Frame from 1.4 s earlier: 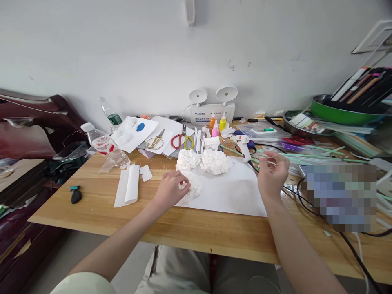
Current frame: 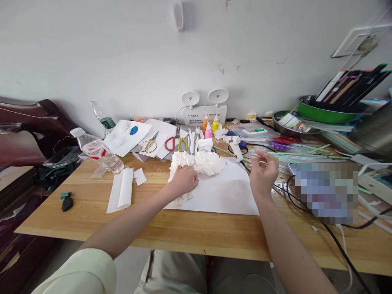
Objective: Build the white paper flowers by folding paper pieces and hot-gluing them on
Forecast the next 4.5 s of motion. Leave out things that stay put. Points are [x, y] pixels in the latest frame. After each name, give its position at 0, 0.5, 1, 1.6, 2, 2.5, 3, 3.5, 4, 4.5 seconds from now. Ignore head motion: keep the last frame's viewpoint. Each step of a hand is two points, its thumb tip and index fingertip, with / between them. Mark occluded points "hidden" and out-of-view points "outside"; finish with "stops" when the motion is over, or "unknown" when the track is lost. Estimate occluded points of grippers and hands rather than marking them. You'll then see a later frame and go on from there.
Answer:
left hand: [198, 179]/[195, 183] [204, 165]/[205, 172] [194, 155]/[193, 166] [145, 224]/[151, 237] [145, 287]/outside [154, 252]/[160, 262] [209, 213]/[214, 217] [209, 244]/[213, 248] [206, 225]/[214, 217] [204, 223]/[207, 235]
right hand: [256, 159]/[255, 153] [256, 159]/[255, 153] [235, 165]/[235, 155] [223, 199]/[217, 205] [168, 230]/[159, 213] [196, 229]/[196, 233] [222, 234]/[222, 243] [218, 234]/[210, 221] [221, 232]/[214, 239] [220, 221]/[214, 222]

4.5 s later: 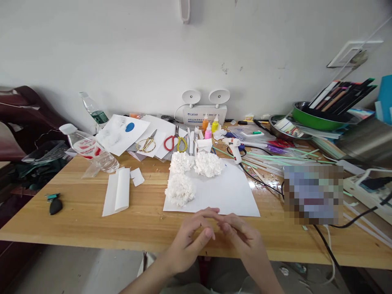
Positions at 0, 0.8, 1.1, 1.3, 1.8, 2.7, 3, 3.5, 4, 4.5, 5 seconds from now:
left hand: [211, 229]/[214, 241] [216, 251]/[226, 240] [214, 233]/[219, 218] [205, 220]/[211, 221] [150, 175]/[147, 175] [150, 167]/[145, 172] [146, 166]/[148, 166] [142, 156]/[146, 156] [195, 178]/[191, 177] [181, 159]/[180, 168] [129, 182]/[118, 173]
right hand: [225, 225]/[218, 226] [217, 236]/[213, 241] [226, 217]/[205, 216] [229, 217]/[204, 218] [239, 218]/[225, 212] [257, 216]/[250, 213] [251, 218]/[246, 215] [249, 220]/[245, 216] stops

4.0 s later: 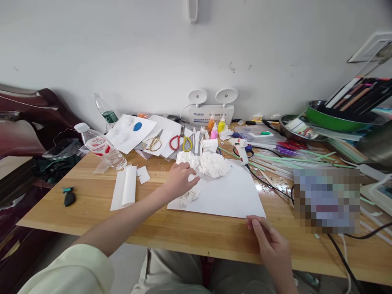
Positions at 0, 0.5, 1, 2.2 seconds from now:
white tissue paper sheet: [124, 188] [124, 188] [126, 184] [199, 237]
left hand: [199, 178]/[195, 177] [186, 158]/[184, 167] [135, 179]/[126, 170] [185, 241]/[189, 208]
right hand: [253, 223]/[249, 219] [253, 223]/[248, 219] [252, 224]/[248, 219] [220, 235]/[203, 223]

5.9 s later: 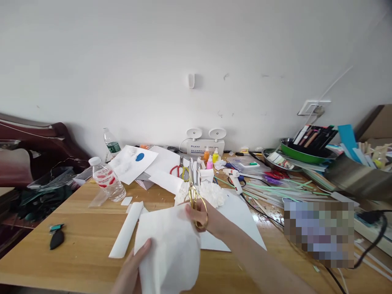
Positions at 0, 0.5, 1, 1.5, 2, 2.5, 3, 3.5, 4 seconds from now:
white tissue paper sheet: [168, 249] [213, 235] [187, 185] [194, 165] [187, 173] [186, 177] [188, 176] stops
gold-handled scissors: [195, 202] [252, 202] [248, 187] [232, 190] [215, 201] [205, 215] [206, 214] stops
left hand: [158, 237]/[156, 229] [188, 260]/[188, 234] [176, 190]/[180, 180] [189, 171]/[188, 165] [178, 181]/[183, 171] [178, 186]/[178, 176] [182, 186]/[184, 176] unknown
right hand: [185, 207]/[188, 220] [220, 197]/[216, 196] [234, 175]/[221, 184] [215, 190]/[215, 190] [207, 200]/[207, 205] [201, 215]/[201, 225] [200, 215]/[203, 227] stops

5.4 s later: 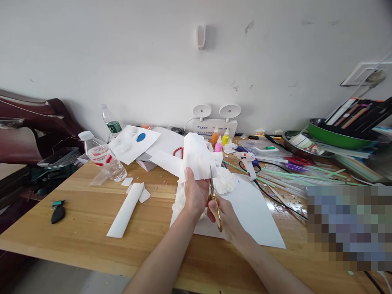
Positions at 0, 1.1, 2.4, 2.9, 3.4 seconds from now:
white tissue paper sheet: [196, 158] [196, 158] [206, 161] [205, 160] [208, 161]
gold-handled scissors: [214, 198] [213, 198] [221, 195] [221, 195] [223, 193]
left hand: [187, 166]/[193, 155] [186, 165]/[194, 154] [197, 169]/[215, 162] [196, 170]/[211, 163] [199, 170]/[221, 167]
right hand: [210, 200]/[209, 211] [205, 198]/[207, 210] [215, 192]/[218, 209] [213, 192]/[216, 207] [219, 190]/[220, 209]

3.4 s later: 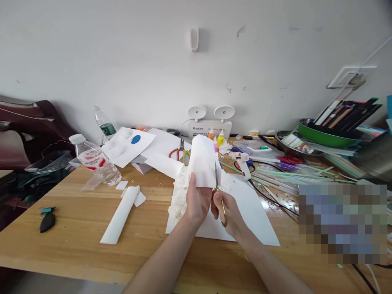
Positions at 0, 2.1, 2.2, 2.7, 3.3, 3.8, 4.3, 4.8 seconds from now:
white tissue paper sheet: [203, 163] hidden [214, 166] [204, 165] [191, 172] [191, 176] [195, 179] [198, 183]
gold-handled scissors: [219, 194] [226, 190] [228, 189] [230, 192] [217, 200] [214, 197] [215, 197] [218, 197]
right hand: [214, 191]/[216, 210] [220, 183]/[214, 198] [221, 183]/[214, 196] [223, 185]/[223, 201] [208, 194]/[208, 204] [205, 198]/[210, 209] [212, 195]/[215, 211] [216, 193]/[220, 210]

